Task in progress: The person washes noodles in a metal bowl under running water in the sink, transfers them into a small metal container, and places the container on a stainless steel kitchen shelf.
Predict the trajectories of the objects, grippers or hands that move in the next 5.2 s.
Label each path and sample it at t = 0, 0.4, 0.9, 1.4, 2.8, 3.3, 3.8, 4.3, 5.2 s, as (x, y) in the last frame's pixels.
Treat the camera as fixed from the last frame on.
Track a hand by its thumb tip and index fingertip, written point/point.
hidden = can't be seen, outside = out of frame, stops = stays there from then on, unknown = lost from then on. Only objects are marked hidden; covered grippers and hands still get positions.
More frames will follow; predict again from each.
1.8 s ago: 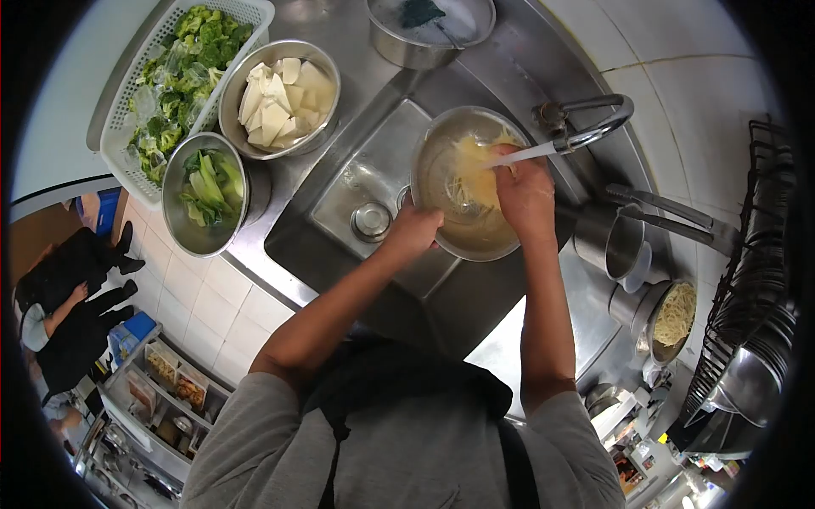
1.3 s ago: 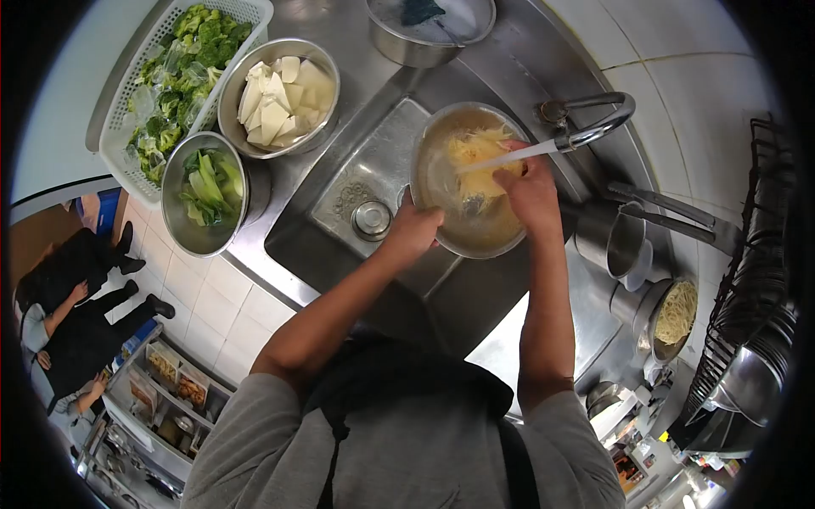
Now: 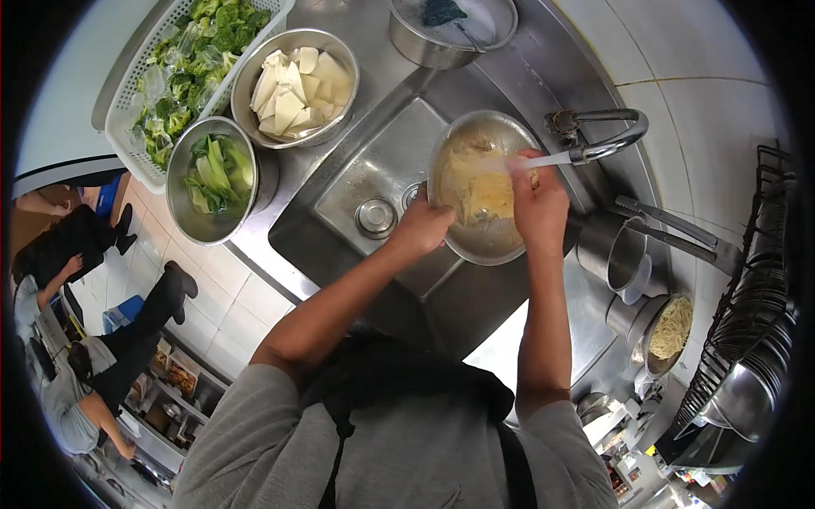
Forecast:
large metal mixing bowl: (488, 187) (483, 187) (473, 182) (506, 192) (484, 186) (485, 180) (483, 185) (477, 187) (493, 193)
bunch of thin yellow noodles: (481, 185) (479, 179) (470, 168) (498, 183) (471, 174) (492, 185) (493, 189) (473, 185) (485, 193)
left hand: (449, 211)/(436, 191) (445, 213)/(434, 196) (441, 205)/(438, 201) (465, 214)/(451, 188) (445, 213)/(435, 183) (446, 207)/(431, 181) (441, 209)/(425, 182) (441, 219)/(436, 200) (455, 220)/(444, 196)
right hand: (518, 171)/(524, 155) (518, 176)/(532, 149) (494, 165)/(502, 148) (522, 162)/(530, 163) (484, 178)/(493, 155) (510, 173)/(518, 165) (521, 177)/(530, 172) (513, 190)/(519, 172) (512, 189)/(517, 171)

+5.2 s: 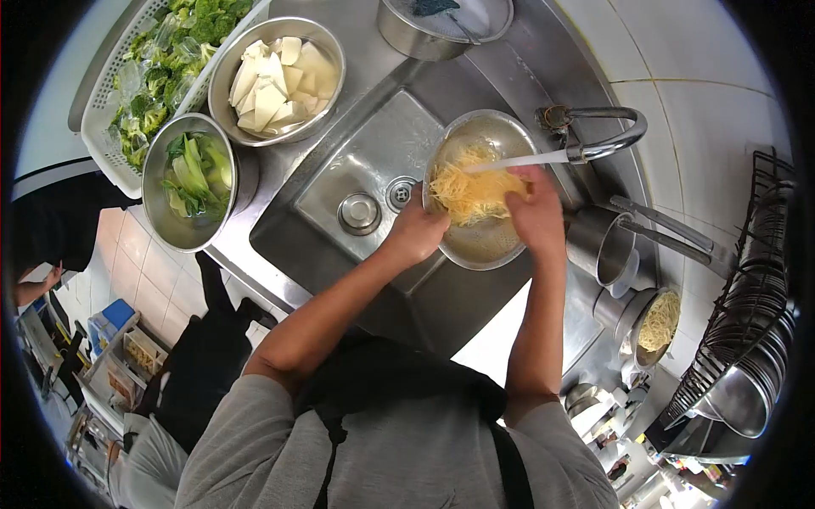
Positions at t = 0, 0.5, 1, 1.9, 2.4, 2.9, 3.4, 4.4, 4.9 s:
large metal mixing bowl: (483, 190) (467, 174) (470, 176) (479, 180) (469, 176) (475, 180) (460, 163) (427, 186) (345, 248)
bunch of thin yellow noodles: (475, 190) (466, 174) (466, 173) (462, 172) (472, 168) (468, 172) (460, 151) (447, 193) (375, 243)
small round metal container: (359, 213) (359, 213) (359, 213) (359, 213) (359, 213) (359, 213) (359, 213) (359, 213) (382, 205)
left hand: (444, 218)/(431, 192) (429, 202)/(430, 194) (432, 203)/(421, 179) (439, 206)/(444, 197) (431, 207)/(434, 196) (436, 203)/(426, 179) (427, 199)/(431, 186) (388, 225)/(389, 214) (296, 316)/(300, 289)
right hand: (504, 186)/(509, 168) (502, 176)/(500, 157) (516, 164)/(512, 155) (480, 178)/(493, 154) (494, 164)/(506, 144) (509, 170)/(515, 145) (491, 159)/(492, 146) (544, 199)/(540, 190) (374, 239)/(381, 229)

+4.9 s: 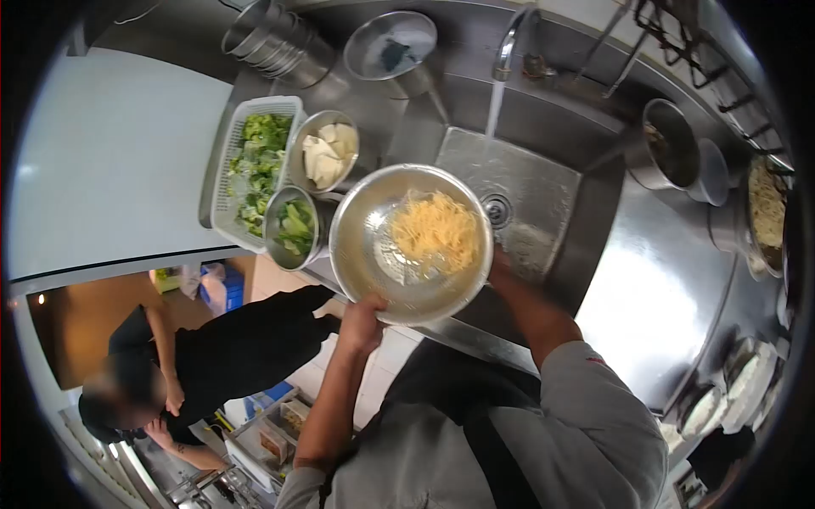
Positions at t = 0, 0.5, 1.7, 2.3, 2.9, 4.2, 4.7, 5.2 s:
large metal mixing bowl: (411, 243) (408, 263) (453, 249) (504, 293) (510, 274) (594, 274) (577, 259) (584, 260)
bunch of thin yellow noodles: (434, 233) (431, 250) (477, 244) (515, 271) (520, 289) (672, 279) (664, 286) (659, 290)
small round metal container: (481, 228) (496, 211) (581, 214) (661, 296) stops
left hand: (381, 302)/(386, 285) (376, 316)/(380, 302) (402, 290)/(410, 276) (472, 345)/(473, 325) (467, 333)/(466, 307) (550, 322)/(549, 300) (537, 310)/(534, 280) (527, 322)/(524, 297)
right hand: (475, 254)/(480, 244) (500, 234)/(499, 227) (620, 229)/(590, 230) (621, 336)/(640, 306) (508, 324)/(518, 265) (668, 311)/(699, 286) (640, 294)/(650, 284) (553, 317)/(555, 294)

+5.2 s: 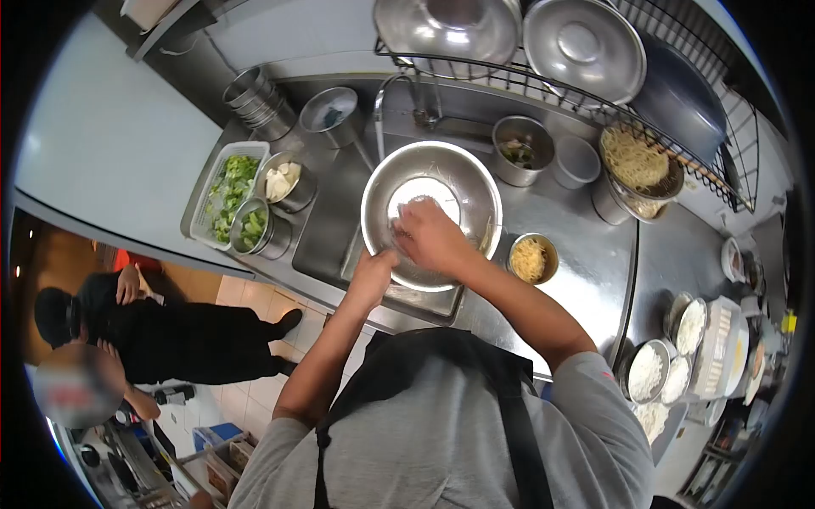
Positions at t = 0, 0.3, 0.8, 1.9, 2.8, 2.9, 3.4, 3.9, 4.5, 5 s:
large metal mixing bowl: (430, 214) (416, 220) (397, 205) (397, 185) (395, 180) (394, 177) (390, 187) (403, 202) (404, 281) (565, 235)
left hand: (394, 257)/(395, 247) (377, 259)/(378, 253) (367, 245)/(373, 241) (370, 202)/(369, 198) (381, 186)/(363, 166) (384, 188)/(363, 156) (363, 204)/(360, 201) (373, 212)/(377, 211) (384, 272)/(400, 257) (341, 206)/(347, 164)
right hand: (403, 241)/(403, 228) (413, 219)/(420, 192) (393, 278)/(398, 254) (479, 206)/(479, 204) (416, 148)/(411, 152) (406, 142)/(400, 147) (365, 139)/(363, 143) (443, 192)/(443, 188) (419, 302)/(415, 262) (671, 280)/(668, 242)

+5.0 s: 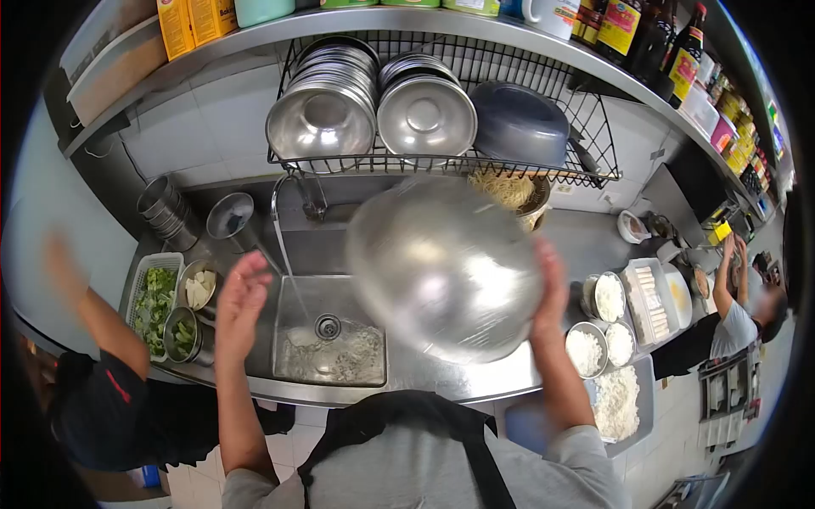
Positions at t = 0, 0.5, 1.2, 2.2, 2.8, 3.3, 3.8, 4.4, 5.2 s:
large metal mixing bowl: (446, 270) (541, 116) (524, 106) stops
bunch of thin yellow noodles: (440, 301) (440, 301) (351, 293) (293, 270) (289, 267) (293, 270) (308, 296) (372, 320) (438, 373)
small round metal container: (437, 304) (436, 307) (354, 297) (294, 273) (291, 269) (295, 272) (312, 299) (373, 322) (438, 373)
left hand: (265, 290)/(261, 258) (419, 340)/(425, 315) (354, 315)/(343, 313) (298, 280)/(290, 276) (293, 277)/(283, 275) (295, 284)/(285, 281) (306, 313)/(298, 308) (371, 354)/(365, 345) (415, 394)/(415, 382)
right hand: (543, 263)/(532, 239) (564, 173)/(583, 127) (407, 305)/(415, 274) (283, 236)/(282, 235) (305, 226)/(304, 225) (332, 221)/(329, 224) (321, 262)/(321, 251) (382, 363)/(376, 337) (438, 413)/(456, 400)

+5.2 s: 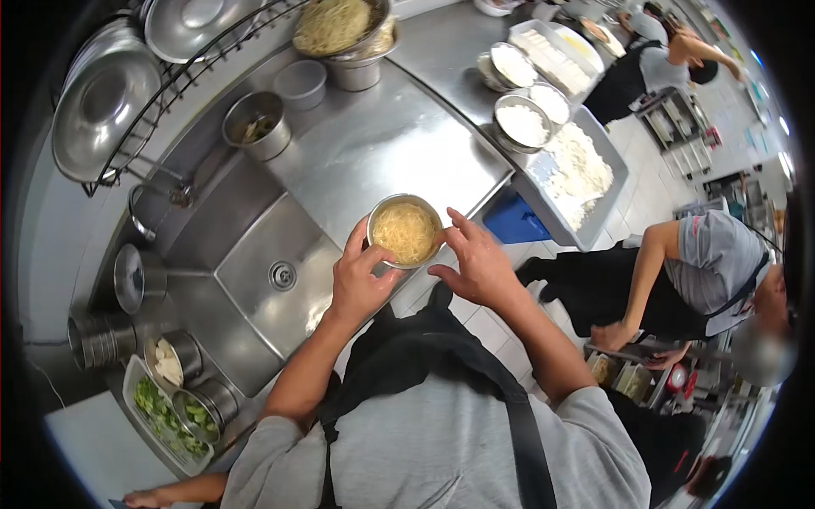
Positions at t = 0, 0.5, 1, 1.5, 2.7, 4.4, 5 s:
bunch of thin yellow noodles: (404, 232) (492, 276) (558, 281) (622, 306) (697, 247) (722, 168) (739, 184)
small round metal container: (404, 232) (492, 275) (558, 280) (623, 307) (697, 247) (722, 168) (739, 183)
left hand: (400, 269)/(390, 258) (484, 326)/(498, 303) (561, 294)/(556, 255) (598, 243)/(606, 227) (653, 225)/(649, 221) (721, 169)/(721, 165) (737, 183)/(737, 179)
right hand: (437, 269)/(443, 244) (502, 308)/(513, 293) (557, 310)/(567, 300) (613, 328)/(622, 330) (694, 260)/(699, 260) (693, 226)/(691, 231) (692, 235)/(688, 236)

